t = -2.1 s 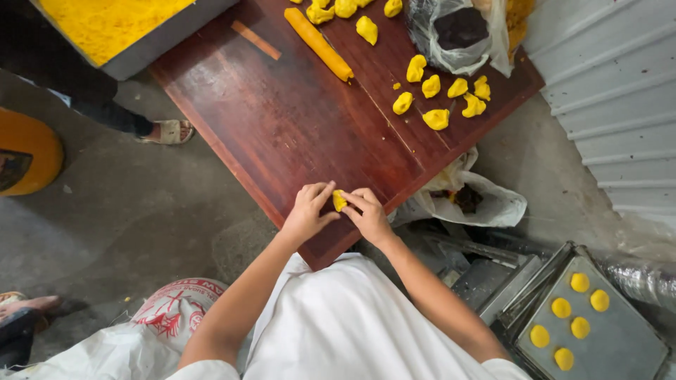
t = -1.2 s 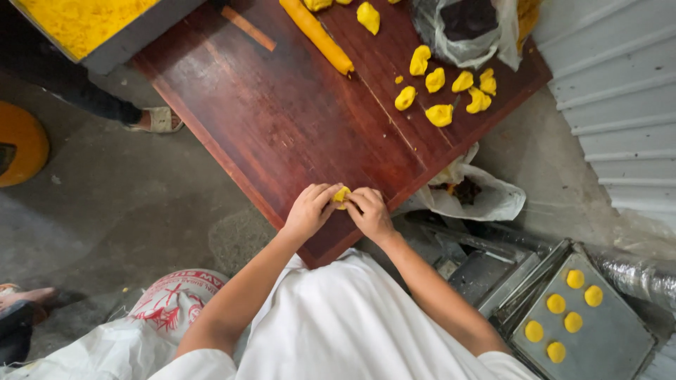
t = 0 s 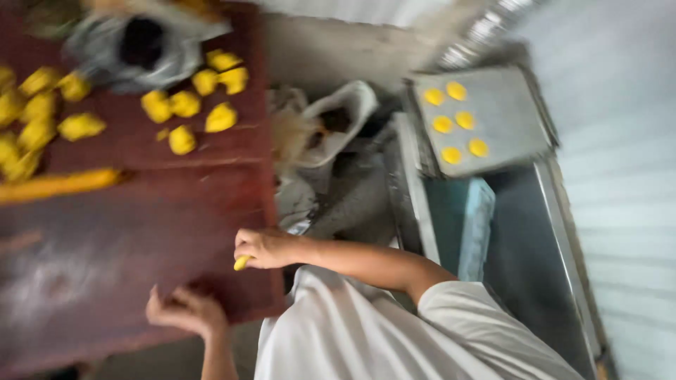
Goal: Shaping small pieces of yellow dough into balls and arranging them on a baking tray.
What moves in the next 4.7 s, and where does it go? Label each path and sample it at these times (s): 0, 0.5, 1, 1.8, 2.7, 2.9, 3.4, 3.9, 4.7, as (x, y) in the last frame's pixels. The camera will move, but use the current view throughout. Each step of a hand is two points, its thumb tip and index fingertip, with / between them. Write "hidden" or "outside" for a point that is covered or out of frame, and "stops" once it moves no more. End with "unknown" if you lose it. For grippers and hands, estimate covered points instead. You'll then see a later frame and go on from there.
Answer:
yellow dough piece: (242, 262) (481, 99) (451, 84) hidden (478, 84) stops
yellow dough piece: (182, 139) (182, 139) (182, 139) (186, 143) hidden hidden (151, 269) (191, 250) (152, 320)
right hand: (249, 259)/(245, 255) (477, 101)/(480, 92) (445, 92)/(449, 77) (192, 145)/(178, 135) (146, 169)/(137, 155) (101, 177)/(88, 156) (110, 166)/(111, 162) (203, 239)/(197, 233) (153, 130)/(151, 126)

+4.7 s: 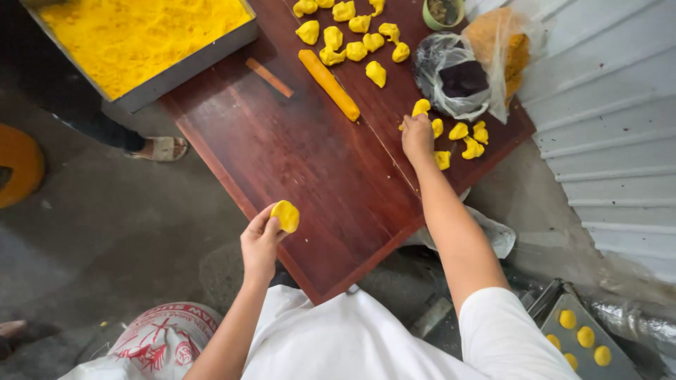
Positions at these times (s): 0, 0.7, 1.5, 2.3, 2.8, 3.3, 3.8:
yellow dough piece: (285, 216) (270, 161) (350, 191) (396, 267) (357, 225) (358, 226) (354, 231)
left hand: (275, 217)/(278, 206) (264, 165)/(269, 156) (345, 197)/(348, 177) (379, 267)/(384, 248) (342, 227)/(347, 210) (350, 232)/(352, 222) (341, 231)/(344, 224)
right hand: (404, 122)/(405, 119) (352, 101)/(360, 96) (358, 200)/(362, 188) (386, 261)/(386, 248) (356, 236)/(360, 220) (358, 231)/(359, 225) (349, 232)/(349, 226)

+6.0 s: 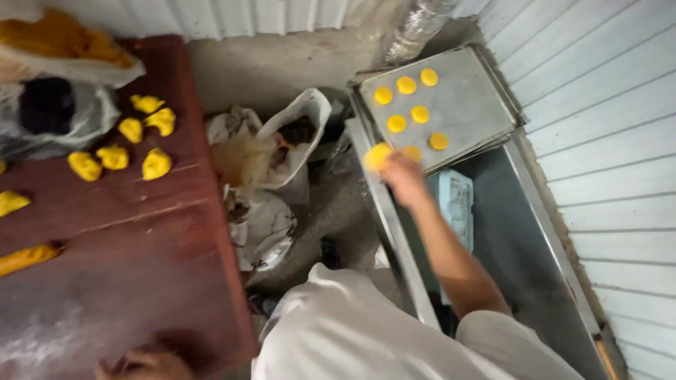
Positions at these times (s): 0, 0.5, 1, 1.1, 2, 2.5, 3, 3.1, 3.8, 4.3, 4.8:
yellow dough piece: (378, 157) (439, 113) (432, 127) stops
yellow dough piece: (11, 203) (11, 203) (11, 203) (11, 203) (11, 203) (11, 203) (25, 179) (27, 174) (171, 302) (191, 283) (182, 293)
small orange filling piece: hidden hidden hidden hidden hidden (131, 234) (253, 257) (255, 252) (187, 296) (182, 293) (170, 307)
left hand: (140, 351)/(112, 357) (164, 365)/(145, 367) (155, 355)/(127, 365) (155, 354)/(127, 363) (159, 350)/(139, 341) (36, 326)/(15, 320) (17, 166)/(8, 159) (16, 176)/(4, 172) (154, 309)/(152, 300) (179, 302)/(171, 284) (171, 318)/(156, 300)
right hand: (379, 169)/(376, 160) (430, 126)/(435, 110) (259, 196)/(251, 171) (188, 249)/(165, 221) (26, 239)/(20, 227) (124, 230)/(127, 231) (256, 256)/(254, 248) (260, 252)/(256, 245) (196, 294)/(183, 287) (190, 294)/(175, 278) (180, 307)/(155, 296)

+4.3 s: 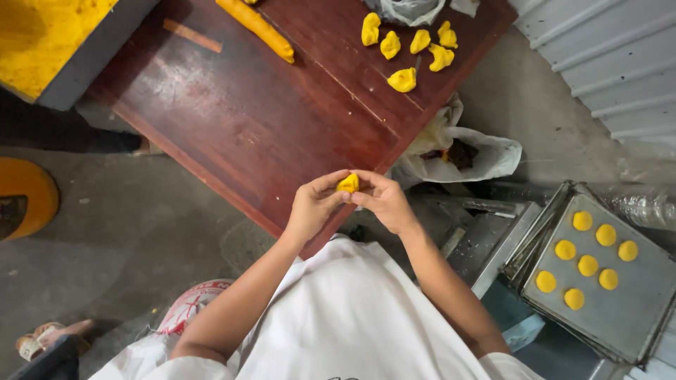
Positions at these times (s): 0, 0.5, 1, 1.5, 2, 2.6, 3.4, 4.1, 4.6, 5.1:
yellow dough piece: (349, 184) (345, 186) (318, 187) (319, 185) (317, 185) (315, 186) (308, 180) (328, 200) (649, 287) (612, 282)
left hand: (346, 191)/(348, 173) (335, 197)/(336, 174) (314, 194)/(313, 187) (315, 193)/(312, 181) (313, 188)/(313, 182) (305, 193)/(309, 175) (282, 169)/(278, 157) (264, 165)/(256, 152) (264, 188)/(258, 173) (274, 191)/(273, 178)
right hand: (355, 195)/(353, 171) (349, 197)/(351, 175) (325, 194)/(321, 178) (322, 188)/(320, 178) (322, 186)/(316, 179) (321, 192)/(321, 174) (309, 181)/(310, 158) (329, 206)/(328, 193) (647, 290)/(664, 287) (587, 273)/(591, 280)

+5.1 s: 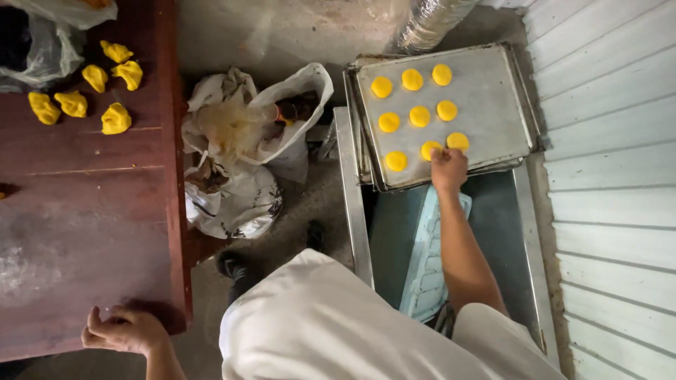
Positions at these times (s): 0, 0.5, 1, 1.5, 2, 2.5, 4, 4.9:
yellow dough piece: (441, 74) (441, 74) (441, 74) (441, 74) (449, 85) hidden (290, 166) (290, 166)
yellow dough piece: (447, 110) (447, 110) (447, 110) (447, 131) (441, 128) stops
yellow dough piece: (457, 142) (457, 140) (452, 167) stops
yellow dough piece: hidden hidden hidden hidden hidden hidden (21, 306) (55, 299)
left hand: (110, 319)/(98, 311) (118, 319)/(108, 316) (119, 317)/(111, 312) (110, 341)/(100, 336) (132, 375)/(120, 379) (107, 362)/(83, 365) (50, 313)/(21, 296) (82, 263)/(40, 247)
right hand: (435, 151)/(444, 153) (464, 137)/(474, 141) (471, 135)/(481, 132) (461, 113)/(465, 116) (451, 81)/(460, 81) (434, 73)/(460, 56) (230, 229)/(226, 216) (256, 239)/(254, 229)

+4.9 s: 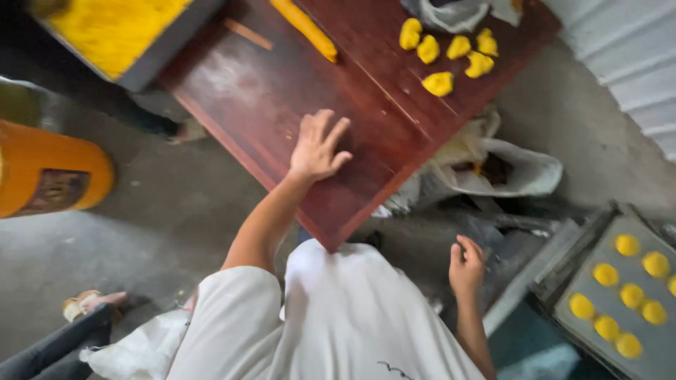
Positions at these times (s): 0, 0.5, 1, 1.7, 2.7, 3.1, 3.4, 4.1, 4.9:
yellow dough piece: (318, 163) (323, 169) (318, 164) (290, 169) (268, 187) (269, 155) (332, 138) (373, 180) (360, 176)
small orange filling piece: hidden hidden hidden hidden (348, 55) (341, 74) (343, 136) (377, 180) hidden
left hand: (349, 153)/(344, 120) (357, 132)/(355, 106) (318, 172)/(312, 152) (290, 169)/(292, 161) (261, 188)/(264, 179) (263, 159)/(267, 150) (326, 145)/(330, 131) (372, 181)/(370, 164) (355, 174)/(358, 164)
right hand: (455, 246)/(459, 238) (447, 224)/(451, 215) (334, 66)/(342, 47) (346, 45)/(346, 47) (335, 57)/(350, 59) (345, 66)/(340, 73) (348, 144)/(344, 128) (382, 199)/(379, 173) (368, 184)/(372, 159)

